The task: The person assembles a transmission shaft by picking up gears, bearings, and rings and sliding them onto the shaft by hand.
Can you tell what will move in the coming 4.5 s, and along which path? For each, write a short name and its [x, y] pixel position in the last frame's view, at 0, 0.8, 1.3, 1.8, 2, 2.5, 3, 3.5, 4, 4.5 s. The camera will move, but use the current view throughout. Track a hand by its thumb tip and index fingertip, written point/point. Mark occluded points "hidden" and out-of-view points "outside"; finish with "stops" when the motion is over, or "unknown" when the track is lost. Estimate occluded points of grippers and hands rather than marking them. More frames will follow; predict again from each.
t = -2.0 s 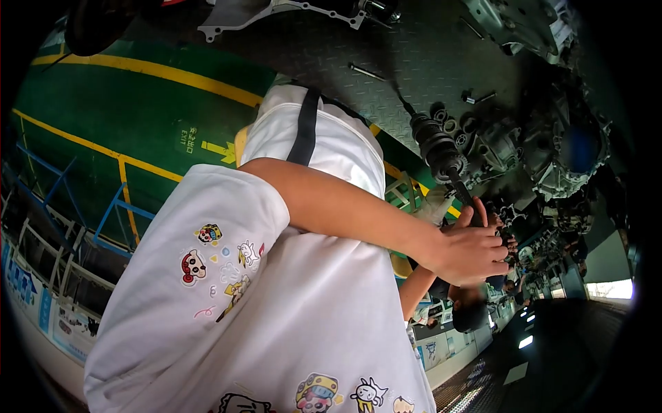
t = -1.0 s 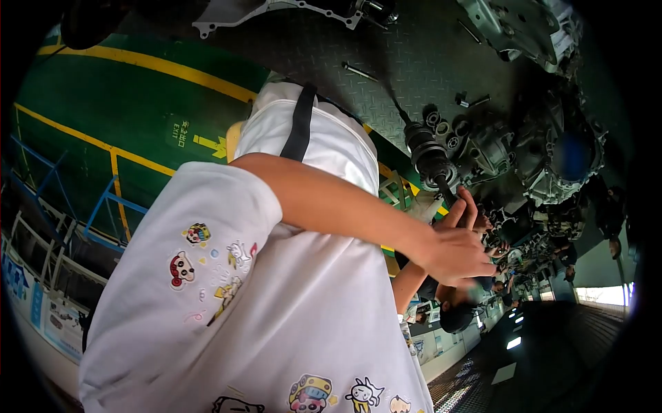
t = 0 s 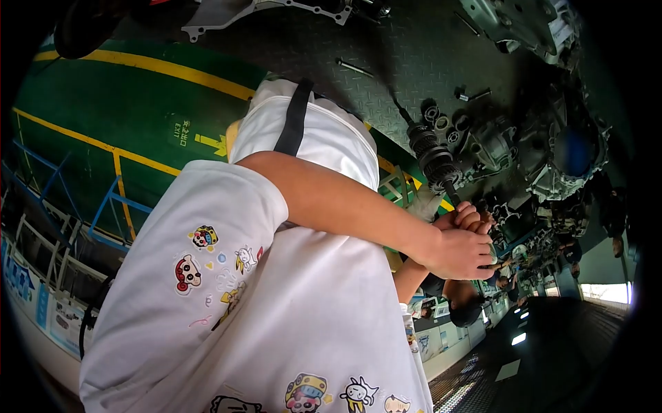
steel transmission shaft with gears: [433, 159] [434, 160] [435, 157] [374, 117] [360, 105] [353, 97] stops
left hand: [474, 259]/[479, 253] [395, 117]/[417, 115] [400, 129]/[398, 125] [321, 103]/[317, 99] [306, 92]/[301, 87] [301, 79]/[295, 74] [298, 81]/[291, 75] [296, 81]/[291, 75] [298, 81]/[303, 70] [301, 77]/[304, 68]
right hand: [487, 225]/[469, 234] [492, 227]/[469, 237] [497, 222]/[477, 234] [440, 134]/[435, 150] [425, 122]/[421, 136] [414, 118]/[408, 131] [408, 118]/[402, 131] [408, 116]/[403, 128] [411, 115]/[407, 123] [413, 135]/[418, 139]

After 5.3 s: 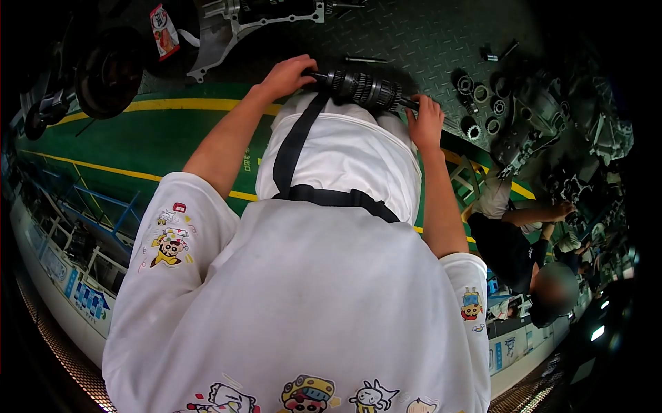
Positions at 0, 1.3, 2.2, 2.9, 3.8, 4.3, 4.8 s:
right hand: [408, 111]/[414, 99] [409, 108]/[414, 99] [414, 96]/[418, 86] [413, 97]/[417, 87] [412, 100]/[417, 90] [400, 107]/[409, 73] [395, 106]/[403, 72]

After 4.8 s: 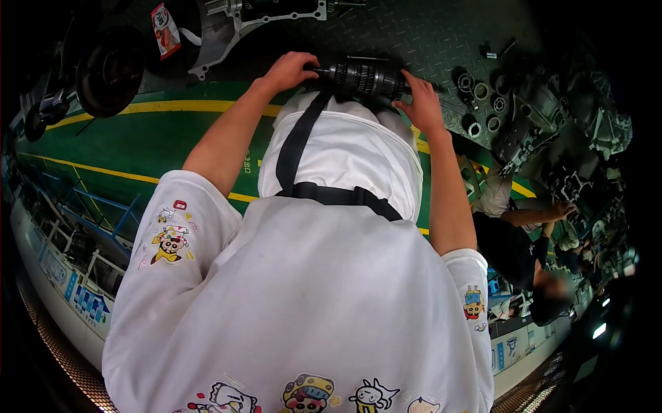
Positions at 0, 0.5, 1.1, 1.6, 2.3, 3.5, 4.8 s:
right hand: [397, 103]/[404, 70] [395, 104]/[402, 73] [392, 105]/[404, 74] [391, 106]/[402, 75] [394, 105]/[402, 75] [392, 102]/[402, 72] [419, 97]/[418, 85]

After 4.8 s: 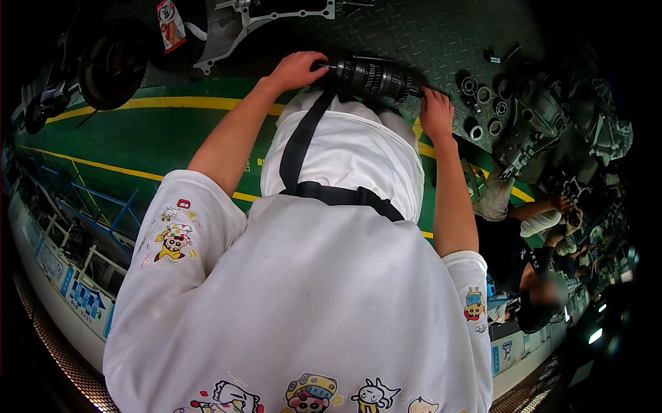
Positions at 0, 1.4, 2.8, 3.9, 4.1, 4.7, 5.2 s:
left hand: [324, 70]/[324, 60] [289, 60]/[288, 54] [288, 54]/[290, 57] stops
right hand: [423, 99]/[422, 87] [458, 111]/[465, 107] [464, 111]/[460, 110] stops

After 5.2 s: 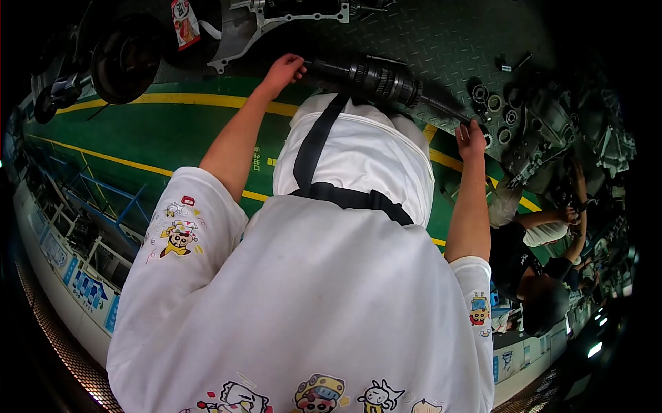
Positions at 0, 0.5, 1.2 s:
left hand: [302, 60]/[304, 62] [301, 61]/[305, 61] [315, 64]/[321, 52]

